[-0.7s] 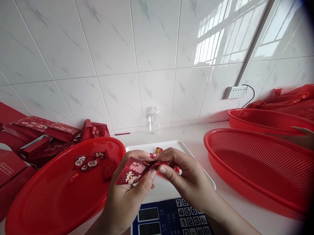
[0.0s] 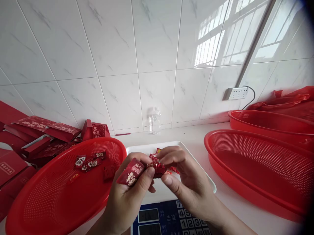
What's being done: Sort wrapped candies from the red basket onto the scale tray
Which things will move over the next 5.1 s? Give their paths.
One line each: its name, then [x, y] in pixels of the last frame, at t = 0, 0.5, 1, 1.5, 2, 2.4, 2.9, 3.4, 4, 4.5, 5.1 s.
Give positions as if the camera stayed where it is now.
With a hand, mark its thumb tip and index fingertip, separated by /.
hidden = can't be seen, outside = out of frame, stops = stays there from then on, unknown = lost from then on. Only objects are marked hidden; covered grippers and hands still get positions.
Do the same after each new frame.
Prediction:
maroon candy packet with cream lettering: [131, 174] [132, 178] [131, 181] [127, 169] [131, 177] [130, 182] [128, 186] [131, 172] [69, 185] [37, 202] [34, 208]
small dark red patterned candy: [157, 168] [160, 169] [161, 171] [157, 169] [156, 170] [157, 169] [158, 171] [158, 168] [170, 160] hidden hidden
bunch of red wrapped candies: [155, 157] [155, 157] [155, 157] [155, 157] [155, 157] [155, 157] [155, 157] [155, 157] [155, 157] [150, 174] [188, 148]
left hand: [151, 164]/[151, 164] [158, 171]/[157, 166] [159, 173]/[157, 168] [153, 170]/[152, 159] [159, 172]/[155, 163] [152, 168]/[152, 164] [152, 171]/[150, 167] [149, 163]/[147, 155] [106, 156]/[108, 157] [81, 167]/[87, 174] [86, 171]/[91, 184]
right hand: [160, 177]/[162, 170] [162, 173]/[161, 172] [162, 182]/[159, 170] [157, 179]/[155, 171] [160, 168]/[161, 172] [157, 175]/[157, 170] [157, 179]/[158, 176] [157, 160]/[164, 173] [166, 160]/[159, 151] [151, 175]/[147, 157] [183, 146]/[183, 140]

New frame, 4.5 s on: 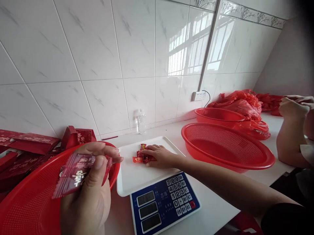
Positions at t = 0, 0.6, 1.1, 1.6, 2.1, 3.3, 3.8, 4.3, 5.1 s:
maroon candy packet with cream lettering: [76, 175] [78, 176] [87, 173] [87, 174] [95, 172] [135, 159] [143, 148] [148, 149] [155, 156]
bunch of red wrapped candies: [147, 157] [171, 135] [202, 146] [205, 139] stops
left hand: [100, 151]/[109, 152] [106, 152]/[115, 156] [111, 152]/[120, 159] [110, 153]/[121, 162] [117, 152]/[121, 152] [119, 145]/[142, 143] [149, 148]/[151, 146] [151, 148]/[150, 147] [153, 153]/[147, 145]
right hand: [144, 167]/[139, 153] [167, 138]/[167, 134] [194, 136]/[195, 132] [138, 164]/[138, 147] [142, 162]/[137, 163] [168, 149]/[163, 150] [145, 155]/[145, 163] [153, 148]/[151, 149] [158, 145]/[160, 153]

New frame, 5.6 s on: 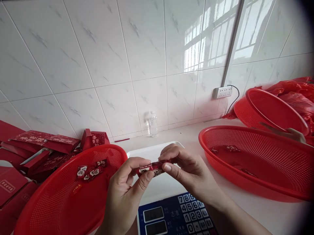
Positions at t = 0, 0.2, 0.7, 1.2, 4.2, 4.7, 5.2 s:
maroon candy packet with cream lettering: [153, 168] [154, 170] [157, 175] [146, 169] [165, 168] stops
left hand: [152, 169]/[150, 164] [149, 170]/[149, 168] [149, 177]/[150, 177] [137, 166]/[139, 157] unknown
right hand: [162, 164]/[161, 166] [163, 169]/[162, 172] [166, 175]/[163, 178] [162, 184]/[154, 182] [174, 188]/[160, 173] [166, 176]/[155, 167] [163, 173]/[153, 164]

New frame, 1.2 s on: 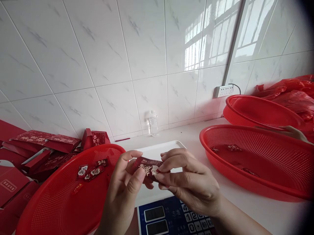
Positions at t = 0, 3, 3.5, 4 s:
maroon candy packet with cream lettering: [147, 168] [166, 168] stops
right hand: [164, 184]/[156, 182] [175, 188]/[161, 173] [167, 176]/[156, 167] [164, 172]/[154, 164]

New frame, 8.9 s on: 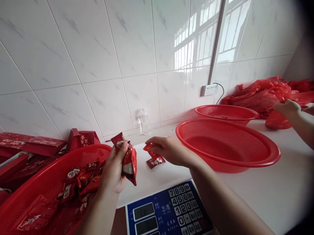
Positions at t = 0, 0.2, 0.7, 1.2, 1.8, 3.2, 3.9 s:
flat orange-red candy: [150, 149] [144, 165] [144, 165] [144, 165] [144, 165] [144, 165] hidden
large red packet with yellow print: [130, 164] [132, 162] [138, 151] [157, 174] [158, 164] stops
maroon candy with white label: [119, 141] [115, 142] [113, 140] [114, 139] [123, 141] [142, 154] [143, 156]
maroon candy with white print: hidden hidden [125, 145] [126, 148] [133, 152] [154, 150] [146, 149]
left hand: [130, 140]/[126, 143] [127, 139]/[124, 142] [122, 139]/[122, 141] [122, 138]/[121, 141] [131, 141]/[130, 142] [141, 156]/[145, 153] [146, 165]/[152, 161]
right hand: [152, 147]/[146, 146] [147, 150]/[144, 150] [147, 149]/[148, 154] [156, 157]/[149, 155] [157, 162]/[148, 150] [153, 152]/[147, 149] [159, 157]/[152, 159]

